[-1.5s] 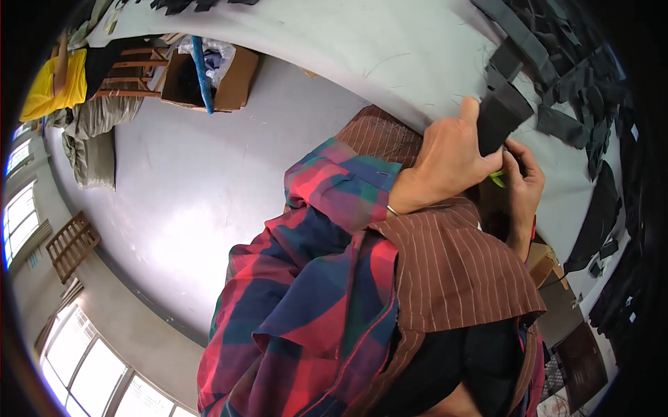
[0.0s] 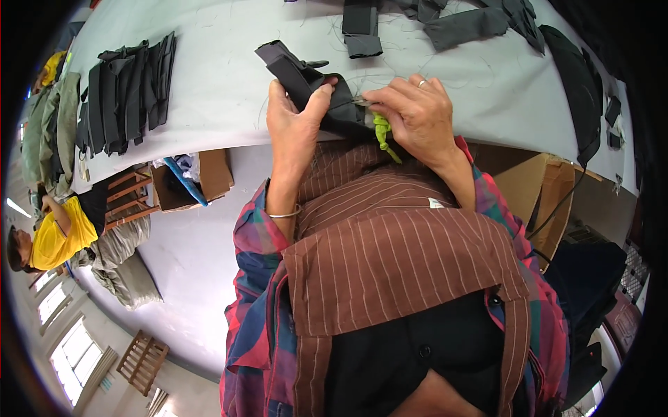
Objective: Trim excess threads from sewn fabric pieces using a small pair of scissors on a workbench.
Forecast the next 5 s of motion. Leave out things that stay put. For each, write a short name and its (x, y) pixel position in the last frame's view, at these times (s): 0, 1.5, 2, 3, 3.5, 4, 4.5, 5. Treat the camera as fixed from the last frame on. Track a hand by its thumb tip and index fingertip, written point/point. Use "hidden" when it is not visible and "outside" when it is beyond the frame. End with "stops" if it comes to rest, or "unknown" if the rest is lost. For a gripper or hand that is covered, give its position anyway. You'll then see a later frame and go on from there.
thread snips with a neon green cord: (367, 104) (347, 108) (354, 112) (375, 98) (382, 85) (359, 118) (358, 90) (357, 91)
dark gray sewn fabric strip: (313, 92) (303, 96) (304, 96) (301, 102) (254, 125) (236, 115) (258, 97) (248, 90)
left hand: (325, 84)/(312, 72) (324, 98)/(307, 81) (324, 98)/(307, 81) (317, 106)/(303, 86) (206, 116)/(228, 88) (204, 110)/(218, 90) (252, 83)/(249, 75) (251, 75)/(235, 71)
right hand: (377, 105)/(374, 100) (363, 109)/(355, 106) (368, 112)/(360, 110) (373, 102)/(364, 91) (374, 97)/(368, 79) (349, 133)/(345, 138) (347, 98)/(337, 106) (348, 101)/(340, 105)

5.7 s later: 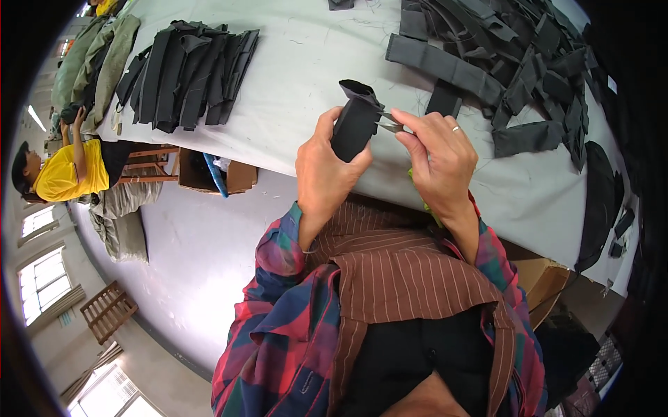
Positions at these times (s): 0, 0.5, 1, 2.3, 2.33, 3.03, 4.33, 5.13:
thread snips with a neon green cord: (398, 123) (431, 155) (427, 162) (441, 146) (441, 145) (452, 177) (476, 161) (492, 148)
dark gray sewn fabric strip: (355, 123) (226, 48) hidden hidden hidden hidden hidden hidden
dark gray sewn fabric strip: (446, 66) (446, 66) (446, 66) (446, 66) (446, 66) (446, 66) (446, 66) (408, 30)
left hand: (363, 142)/(340, 112) (231, 68)/(209, 43) (195, 52)/(180, 32) (393, 227)/(413, 213) (393, 226)/(413, 212) (403, 220)/(418, 208) (419, 128)/(434, 112) (411, 25)/(435, 43)
right hand: (400, 134)/(398, 114) (425, 158)/(421, 143) (422, 161)/(418, 148) (433, 145)/(432, 129) (433, 145)/(432, 129) (445, 174)/(443, 158) (470, 163)/(469, 150) (485, 149)/(484, 133)

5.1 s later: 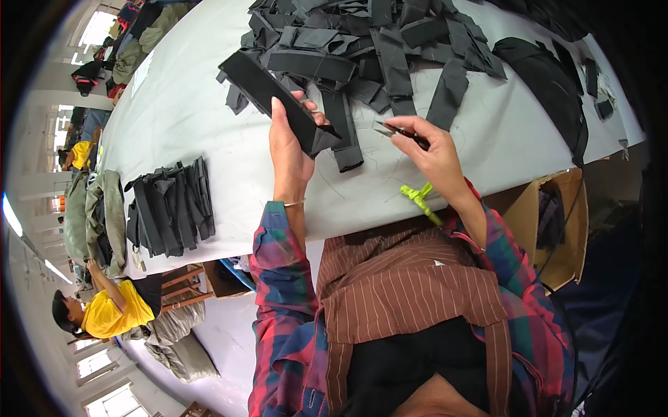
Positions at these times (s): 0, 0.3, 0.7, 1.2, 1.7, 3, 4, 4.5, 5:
thread snips with a neon green cord: (401, 132) (348, 87) (330, 82) (338, 152) (314, 155) (318, 169) (329, 165) (332, 165) (329, 147)
dark gray sewn fabric strip: (277, 101) (284, 106) (292, 116) (291, 150) (272, 176) (294, 189) (323, 203) (323, 202) (318, 195)
left hand: (272, 98)/(303, 92) (269, 108)/(304, 98) (271, 120)/(313, 105) (281, 157)/(301, 128) (262, 188)/(281, 157) (276, 202)/(307, 194) (304, 216)/(328, 198) (303, 215)/(327, 197) (303, 210)/(330, 196)
right hand: (394, 139)/(387, 126) (352, 95)/(347, 80) (337, 85)/(334, 78) (333, 159)/(327, 143) (319, 159)/(313, 149) (313, 176)/(316, 165) (325, 172)/(327, 161) (327, 170)/(329, 161) (320, 161)/(318, 145)

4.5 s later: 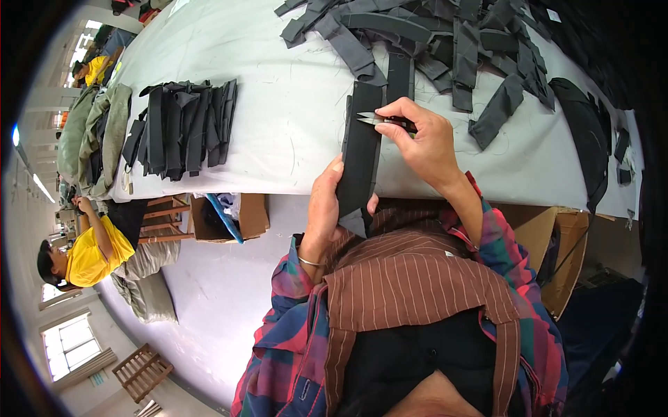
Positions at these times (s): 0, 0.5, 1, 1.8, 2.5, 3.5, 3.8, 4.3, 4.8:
thread snips with a neon green cord: (386, 121) (391, 102) (404, 92) (370, 165) (419, 101) (393, 151) (393, 156) (393, 159) (394, 145)
dark gray sewn fabric strip: (361, 156) (366, 145) (382, 147) (342, 132) (377, 142) (368, 140) (369, 146) (369, 151) (366, 159)
left hand: (339, 163)/(365, 153) (348, 154)/(375, 151) (386, 197)/(394, 165) (352, 160)/(355, 152) (367, 168)/(362, 145) (356, 148)/(357, 138) (359, 152)/(360, 141) (361, 157)/(362, 150) (367, 159)/(364, 156)
right hand: (379, 124)/(384, 116) (379, 112)/(379, 97) (384, 96)/(376, 84) (371, 169)/(370, 159) (394, 117)/(392, 124) (395, 158)/(403, 146) (397, 163)/(403, 151) (398, 163)/(403, 153) (391, 149)/(397, 140)

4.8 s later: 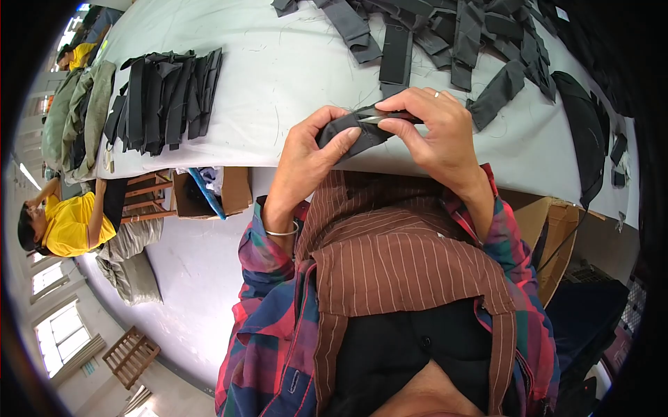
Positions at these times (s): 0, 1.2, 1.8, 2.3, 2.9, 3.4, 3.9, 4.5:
thread snips with a neon green cord: (386, 117) (388, 115) (388, 119) (379, 129) (365, 131) (393, 103) (365, 154) (368, 119)
dark gray sewn fabric strip: (355, 130) (348, 102) (354, 103) (348, 105) (355, 111) (271, 94) (309, 120) (330, 119)
left hand: (357, 130)/(353, 127) (333, 129)/(323, 130) (340, 142)/(333, 144) (337, 147)/(334, 141) (343, 154)/(339, 154) (289, 120)/(282, 115) (335, 144)/(319, 112) (326, 137)/(317, 111)
right hand: (383, 121)/(390, 112) (377, 120)/(380, 108) (379, 122)/(389, 116) (374, 132)/(385, 129) (360, 134)/(372, 130) (377, 107)/(385, 98) (363, 159)/(354, 146) (352, 126)/(358, 121)

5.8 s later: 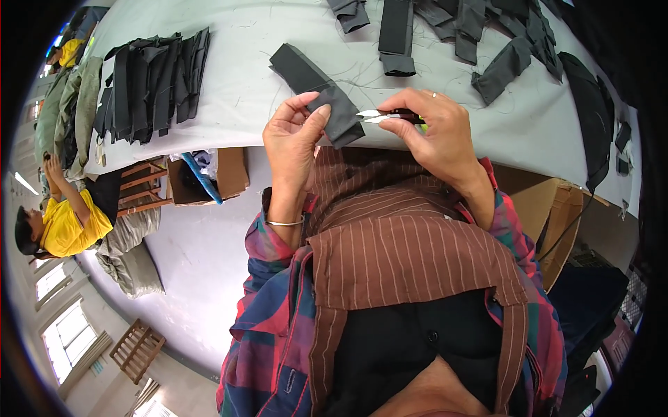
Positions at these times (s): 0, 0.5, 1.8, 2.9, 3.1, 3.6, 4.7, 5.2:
thread snips with a neon green cord: (388, 116) (388, 122) (362, 109) (382, 116) (425, 106) (381, 117) (385, 113) (405, 95)
dark gray sewn fabric strip: (317, 94) (342, 103) (355, 138) (334, 152) (340, 105) (324, 88) (330, 110) (305, 88)
left hand: (326, 107)/(317, 94) (331, 103)/(331, 92) (310, 79)/(335, 67) (358, 172)/(375, 120) (358, 129)/(360, 81) (300, 97)/(313, 79) (290, 88)/(303, 88) (303, 95)/(281, 68)
right hand: (383, 120)/(391, 114) (375, 123)/(379, 109) (369, 111)/(367, 91) (366, 144)/(358, 137) (389, 129)/(385, 121) (382, 123)/(372, 109) (390, 118)/(382, 104) (394, 104)/(392, 80)

